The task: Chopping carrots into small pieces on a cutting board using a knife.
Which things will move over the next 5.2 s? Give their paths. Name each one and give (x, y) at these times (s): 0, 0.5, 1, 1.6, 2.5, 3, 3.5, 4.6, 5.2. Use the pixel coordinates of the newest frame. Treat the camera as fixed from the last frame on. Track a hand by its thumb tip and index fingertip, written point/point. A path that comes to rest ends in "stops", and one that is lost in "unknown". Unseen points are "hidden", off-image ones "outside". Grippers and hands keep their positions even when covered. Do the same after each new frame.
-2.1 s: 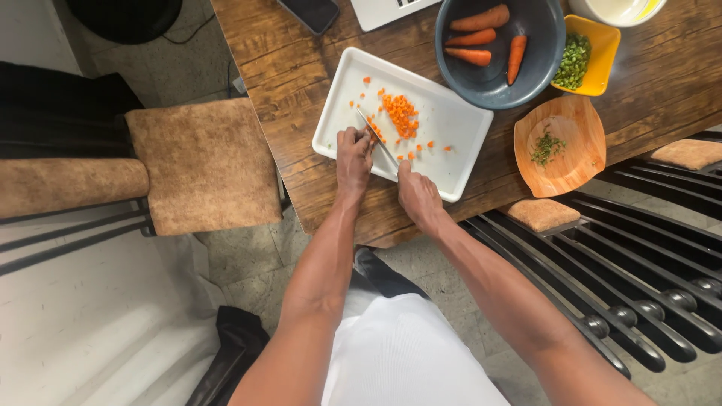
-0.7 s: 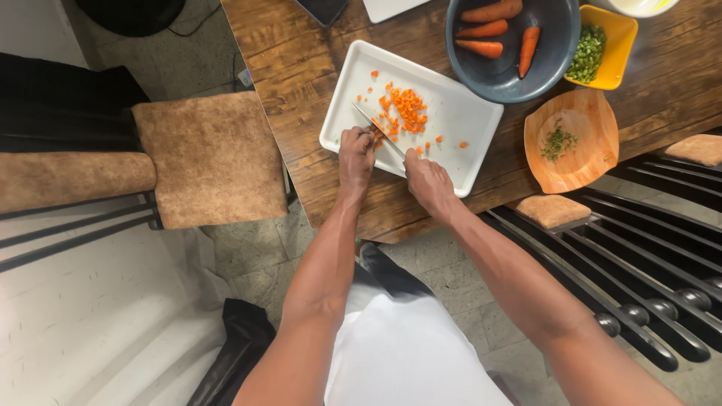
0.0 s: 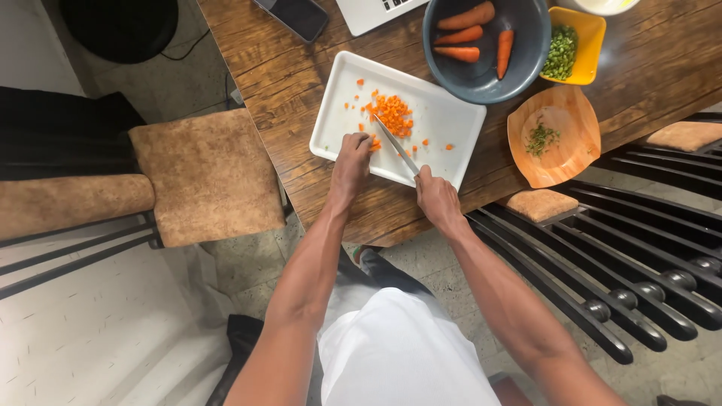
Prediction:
kitchen knife: (403, 155) (393, 153) (386, 154) (398, 165) (383, 157) (378, 149) (379, 154) (377, 156) (397, 170)
left hand: (368, 154)/(372, 137) (363, 148)/(367, 136) (366, 147)/(370, 143) (367, 145)/(372, 142) (364, 146)/(369, 138) (363, 151)/(368, 140) (362, 147)/(367, 138) stops
right hand: (417, 179)/(426, 181) (403, 182)/(410, 188) (395, 181)/(403, 185) (413, 190)/(419, 192) (398, 187)/(403, 187) (389, 175)/(396, 174) (399, 182)/(401, 182) (395, 184)/(399, 186) (427, 197)/(428, 192)

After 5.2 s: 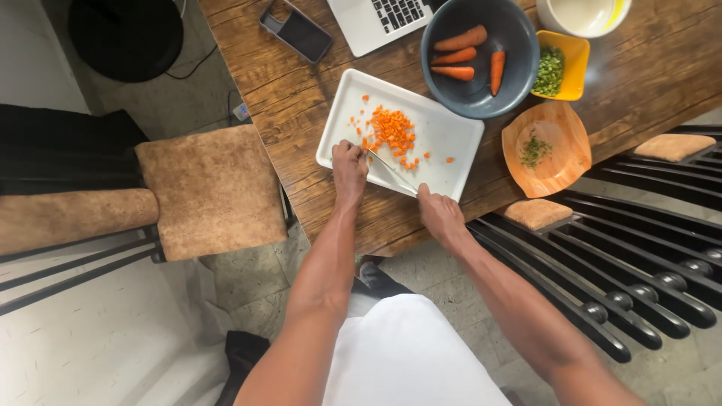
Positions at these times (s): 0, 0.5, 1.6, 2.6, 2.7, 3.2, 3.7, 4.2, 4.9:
kitchen knife: (399, 179) (382, 171) (383, 165) (382, 168) (381, 168) (383, 168) (368, 158) (406, 141) (376, 158)
pile of diced carrot: (391, 130) (391, 130) (391, 130) (391, 130) (391, 130) (391, 130) (391, 130) (403, 116) (407, 113)
left hand: (363, 154)/(364, 152) (358, 156)/(362, 150) (359, 151)/(359, 148) (353, 149)/(352, 147) (353, 149)/(352, 146) (353, 151)/(350, 150) (337, 140)/(343, 134) stops
right hand: (430, 204)/(430, 200) (400, 194)/(403, 197) (394, 187)/(402, 189) (397, 187)/(404, 190) (396, 187)/(404, 189) (401, 185)/(402, 183) (377, 176)/(386, 177) (406, 165)/(405, 171) (387, 172)/(393, 181)

